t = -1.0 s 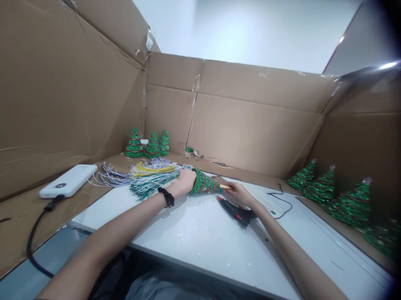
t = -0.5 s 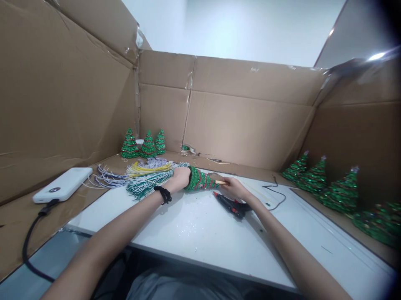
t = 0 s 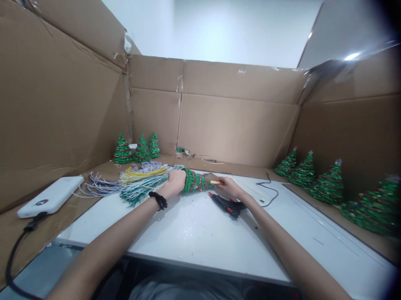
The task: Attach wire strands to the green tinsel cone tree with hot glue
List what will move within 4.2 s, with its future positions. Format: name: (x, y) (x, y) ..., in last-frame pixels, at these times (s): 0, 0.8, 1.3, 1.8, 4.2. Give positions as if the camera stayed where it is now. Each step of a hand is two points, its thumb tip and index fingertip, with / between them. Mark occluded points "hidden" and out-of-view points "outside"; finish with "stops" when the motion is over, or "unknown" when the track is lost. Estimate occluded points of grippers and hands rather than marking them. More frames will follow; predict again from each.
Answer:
left hand: (182, 179)/(184, 182) (184, 176)/(180, 181) (180, 177)/(178, 184) (181, 184)/(177, 185) (174, 184)/(168, 186)

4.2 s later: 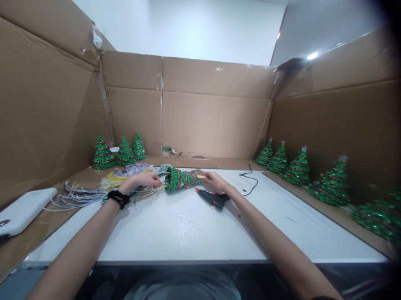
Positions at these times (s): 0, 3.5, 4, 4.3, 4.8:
small wooden-handled tool: (201, 177) (199, 176) (199, 174) (201, 172) (215, 175)
left hand: (160, 185)/(155, 187) (169, 179)/(171, 181) (170, 179)/(172, 181) (169, 179)/(171, 182) (172, 179)/(175, 180)
right hand: (203, 180)/(205, 182) (202, 179)/(200, 181) (200, 177)/(197, 175) (202, 176)/(201, 179) (211, 175)/(204, 177)

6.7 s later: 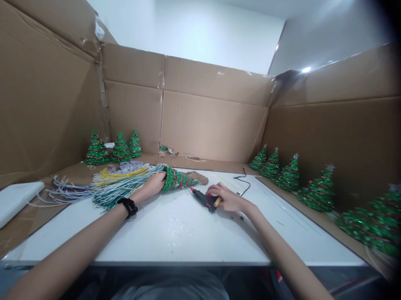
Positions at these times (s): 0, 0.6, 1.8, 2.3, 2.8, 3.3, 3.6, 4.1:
black hot glue gun: (206, 199) (214, 182) (211, 182) (211, 183) (217, 185) (215, 191) (219, 196) (219, 196)
small wooden-handled tool: (217, 202) (226, 187) hidden hidden (223, 191) (225, 191) (204, 177) (199, 178)
right hand: (221, 203)/(206, 199) (213, 187)/(217, 189) (206, 186)/(211, 190) (206, 187)/(209, 189) (216, 190)/(219, 190) (225, 195)/(215, 183) (206, 180)/(201, 179) (202, 179)/(198, 178)

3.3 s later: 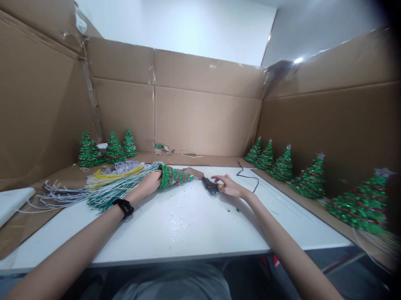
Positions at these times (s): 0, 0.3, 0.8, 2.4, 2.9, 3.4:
green tinsel cone tree: (172, 177) (173, 176) (173, 176) (167, 180) stops
small wooden-handled tool: (221, 185) (200, 173) (195, 174) (195, 183) (193, 187) (192, 187)
right hand: (221, 189)/(211, 178) (202, 175)/(197, 175) (198, 175)/(194, 174) (192, 188)/(181, 182) (187, 195)/(183, 191) (186, 195)/(182, 192)

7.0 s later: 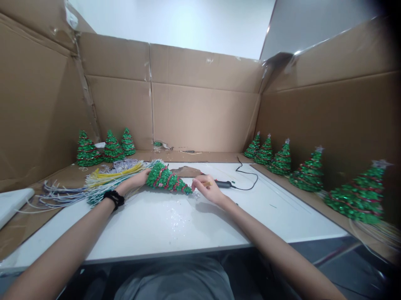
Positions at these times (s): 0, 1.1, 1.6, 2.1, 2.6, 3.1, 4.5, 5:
small wooden-handled tool: (206, 183) (209, 181) (202, 184) (201, 187) (200, 193) (201, 189) (203, 184) (203, 184)
left hand: (159, 179)/(161, 176) (160, 180)/(163, 176) (160, 175)/(163, 175) (160, 178)/(163, 174) (159, 178)/(163, 173) (161, 178)/(165, 174) (164, 170)/(167, 173) (161, 167)/(162, 173)
right hand: (193, 180)/(194, 194) (195, 175)/(198, 192) (191, 178)/(196, 192) (189, 182)/(195, 193) (187, 188)/(195, 198) (188, 183)/(197, 195) (192, 177)/(193, 185) (191, 177)/(193, 186)

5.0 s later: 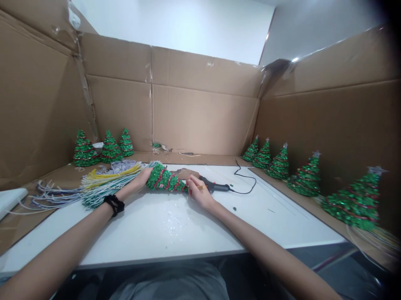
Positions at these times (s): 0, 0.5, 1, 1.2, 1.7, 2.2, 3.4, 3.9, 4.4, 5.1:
left hand: (159, 169)/(160, 175) (159, 168)/(161, 175) (161, 169)/(161, 174) (161, 168)/(160, 173) (160, 167)/(159, 173) (159, 167)/(158, 172) (158, 167)/(156, 172) (159, 166)/(156, 172) (157, 167)/(152, 174) (157, 158)/(155, 158)

